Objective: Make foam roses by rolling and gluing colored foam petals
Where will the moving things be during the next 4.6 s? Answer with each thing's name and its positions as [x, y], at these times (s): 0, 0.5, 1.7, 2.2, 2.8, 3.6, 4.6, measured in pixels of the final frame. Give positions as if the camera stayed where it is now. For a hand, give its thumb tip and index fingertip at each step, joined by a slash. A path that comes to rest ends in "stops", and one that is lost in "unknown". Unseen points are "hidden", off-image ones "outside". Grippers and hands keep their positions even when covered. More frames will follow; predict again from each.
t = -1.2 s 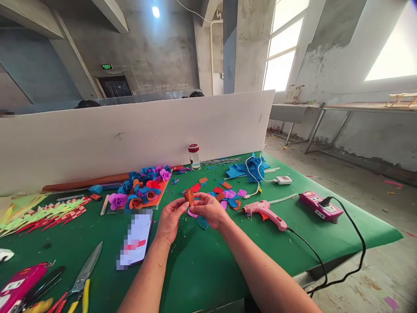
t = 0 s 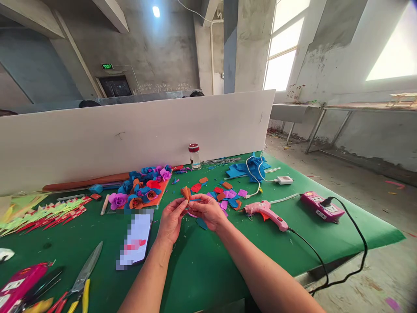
rolled orange foam rosebud: [186, 193] [185, 193] [188, 195] [186, 194] [186, 200] [188, 192] [195, 196]
left hand: [187, 201]/[187, 201] [188, 201]/[188, 200] [193, 202]/[189, 202] [192, 203]/[188, 202] [186, 203]/[184, 202] [192, 203]/[190, 205] [196, 206]/[194, 209]
right hand: [189, 204]/[191, 200] [186, 204]/[189, 200] [188, 200]/[189, 203] [191, 201]/[187, 202] [186, 205]/[185, 201] [203, 190]/[200, 186] [203, 196]/[199, 197]

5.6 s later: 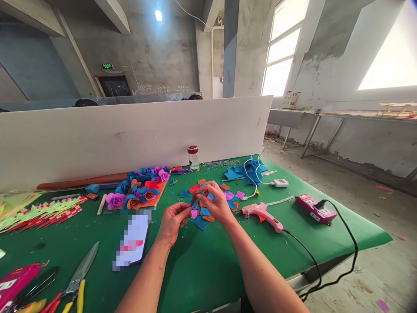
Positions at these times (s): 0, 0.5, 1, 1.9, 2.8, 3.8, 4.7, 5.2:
left hand: [194, 208]/[192, 210] [194, 209]/[191, 211] [194, 209]/[192, 210] [189, 206]/[191, 206] [185, 203]/[188, 203] [187, 204]/[187, 203] [194, 205]/[193, 207] [195, 205]/[195, 206]
right hand: [199, 194]/[198, 196] [200, 197]/[197, 199] [202, 194]/[201, 194] [187, 208]/[190, 208] [195, 204]/[200, 208] [204, 191]/[205, 199] [187, 204]/[189, 200] [189, 203]/[192, 203]

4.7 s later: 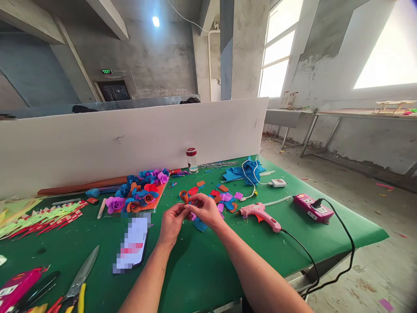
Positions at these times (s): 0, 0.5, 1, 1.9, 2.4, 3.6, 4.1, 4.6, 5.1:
rolled orange foam rosebud: [185, 197] [187, 198] [181, 197] [179, 197] [184, 197] [188, 199] [186, 204] [187, 195] [175, 192]
left hand: [192, 207]/[191, 209] [193, 207]/[193, 208] [190, 208]/[188, 206] [188, 207]/[185, 207] [192, 209]/[192, 209] [190, 207]/[189, 206] [190, 207]/[188, 202] [191, 206]/[189, 207] [185, 205]/[183, 205]
right hand: [185, 206]/[188, 203] [187, 205]/[191, 205] [187, 205]/[187, 200] [191, 200]/[187, 199] [187, 201]/[186, 204] [185, 204]/[186, 207] [188, 205]/[186, 207] [187, 205]/[189, 205] [184, 209]/[185, 210]

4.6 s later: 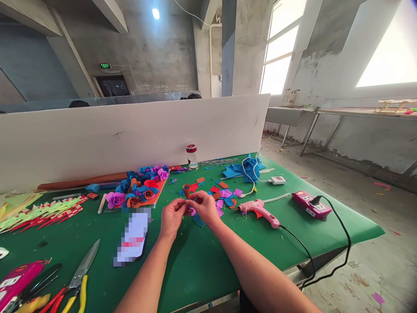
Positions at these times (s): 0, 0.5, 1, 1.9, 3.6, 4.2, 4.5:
rolled orange foam rosebud: [187, 191] [175, 188] [170, 193] [173, 232] [176, 239] [184, 260] [185, 255]
left hand: [191, 202]/[189, 203] [184, 201]/[182, 201] [180, 208]/[179, 205] [193, 237]/[186, 236] [186, 254]/[185, 251] [187, 264]/[190, 263] [188, 262]/[189, 259]
right hand: [187, 201]/[189, 200] [183, 204]/[184, 205] [179, 213]/[180, 214] [227, 236]/[223, 247] outside [214, 239]/[209, 240] [224, 215]/[220, 216]

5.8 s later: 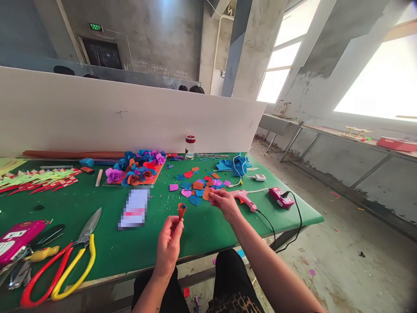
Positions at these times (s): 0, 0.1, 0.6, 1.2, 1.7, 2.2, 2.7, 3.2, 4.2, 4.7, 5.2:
rolled orange foam rosebud: [182, 210] [178, 213] [180, 209] [191, 209] [193, 211] [195, 209] [196, 210] [199, 213] [199, 214] stops
orange foam petal: [208, 194] [210, 195] [200, 214] [202, 222] [202, 224] [202, 223] [201, 225] [201, 228] stops
pink hot glue gun: [243, 197] [243, 197] [243, 197] [243, 197] [247, 185] [244, 194] [231, 212] [226, 219] [221, 223] [220, 225] [218, 225]
left hand: [185, 221]/[183, 222] [191, 220]/[186, 220] [199, 210]/[196, 212] [205, 218]/[198, 219] [204, 219]/[198, 221] [205, 219]/[199, 221] [202, 221]/[199, 223] [201, 224]/[198, 226] [197, 225]/[195, 228] [197, 226]/[192, 230] [198, 226]/[193, 230]
right hand: [210, 192]/[211, 194] [210, 197]/[213, 198] [204, 217]/[205, 215] [251, 197]/[253, 196] [249, 195]/[249, 195] [245, 192]/[242, 200] [233, 220]/[232, 225] [226, 228]/[228, 233] [224, 233]/[221, 233] [222, 236]/[219, 233] [221, 237]/[216, 234]

